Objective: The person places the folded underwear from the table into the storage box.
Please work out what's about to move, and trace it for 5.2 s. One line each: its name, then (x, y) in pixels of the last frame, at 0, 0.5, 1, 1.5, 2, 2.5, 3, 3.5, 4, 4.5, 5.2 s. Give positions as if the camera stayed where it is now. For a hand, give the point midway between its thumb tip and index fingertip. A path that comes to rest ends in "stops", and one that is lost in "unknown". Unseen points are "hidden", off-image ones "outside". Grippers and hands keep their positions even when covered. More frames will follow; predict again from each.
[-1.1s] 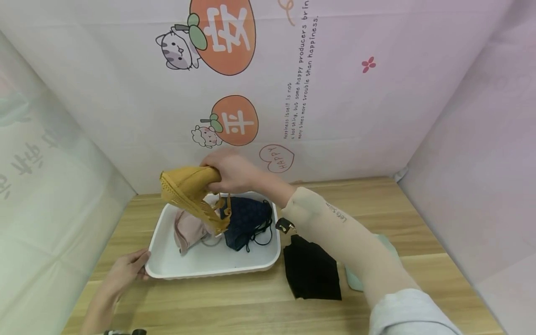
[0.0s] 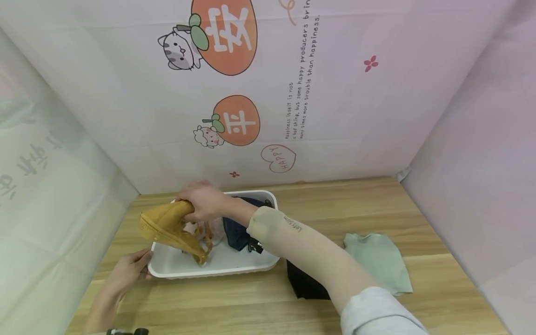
mustard yellow bra: (169, 226) (181, 239) (184, 253) (182, 256) (184, 255) (187, 253) (190, 249) stops
right hand: (185, 212) (189, 225) (189, 240) (187, 244) (190, 243) (189, 241) (193, 233) (201, 226) (213, 216) (227, 212) (249, 206)

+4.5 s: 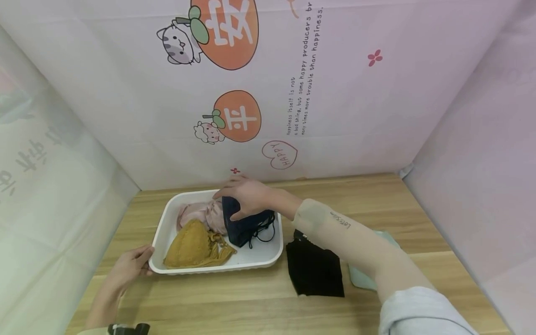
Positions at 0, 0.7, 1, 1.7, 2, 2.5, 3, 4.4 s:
right hand: (227, 209) (250, 203) (259, 202) (281, 201) (289, 202) (303, 211) (309, 225) (321, 254)

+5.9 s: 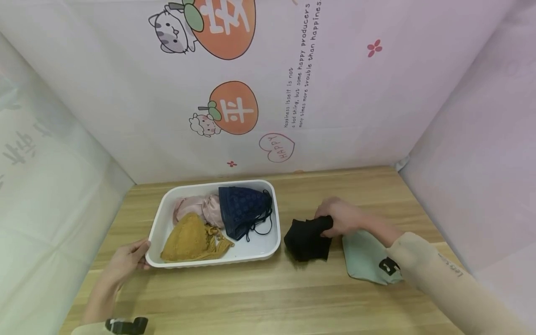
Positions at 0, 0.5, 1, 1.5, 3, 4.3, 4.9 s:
folded black underwear: (307, 237) (305, 224) (300, 214) (292, 207) (253, 208) (225, 225) (223, 236)
right hand: (324, 230) (323, 217) (318, 208) (309, 200) (268, 199) (237, 211) (230, 223)

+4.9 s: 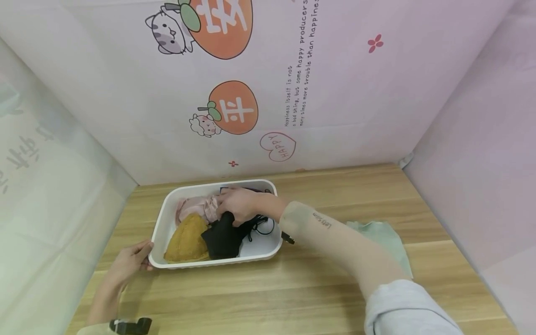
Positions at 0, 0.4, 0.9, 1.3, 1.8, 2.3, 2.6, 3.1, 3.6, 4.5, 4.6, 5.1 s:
right hand: (231, 223) (227, 228) (226, 229) (228, 228) (224, 219) (236, 204) (245, 200) (260, 195) (276, 193) (300, 191) (304, 191) (323, 192)

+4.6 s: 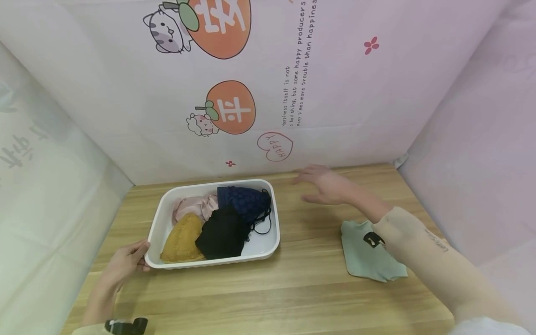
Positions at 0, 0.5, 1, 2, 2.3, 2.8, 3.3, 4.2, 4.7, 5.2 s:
folded mint green underwear: (370, 253) (370, 253) (370, 253) (370, 253) (370, 253) (370, 253) (375, 256) (369, 255) (367, 241) (359, 228)
right hand: (301, 190) (320, 192) (337, 196) (366, 214) (371, 222) (376, 241) (379, 249) (379, 250) (376, 236) (366, 223)

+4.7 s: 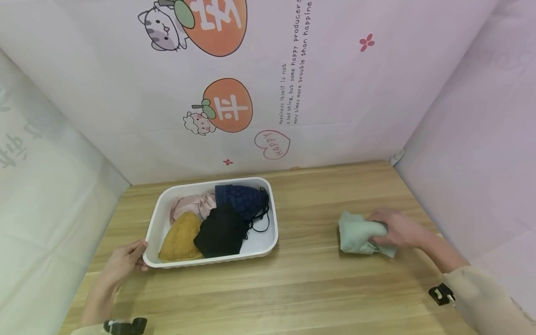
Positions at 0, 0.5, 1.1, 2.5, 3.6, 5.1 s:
folded mint green underwear: (363, 234) (353, 222) (335, 209) (290, 199) (253, 211) (247, 232)
right hand: (374, 232) (363, 219) (346, 208) (303, 195) (267, 205) (259, 228)

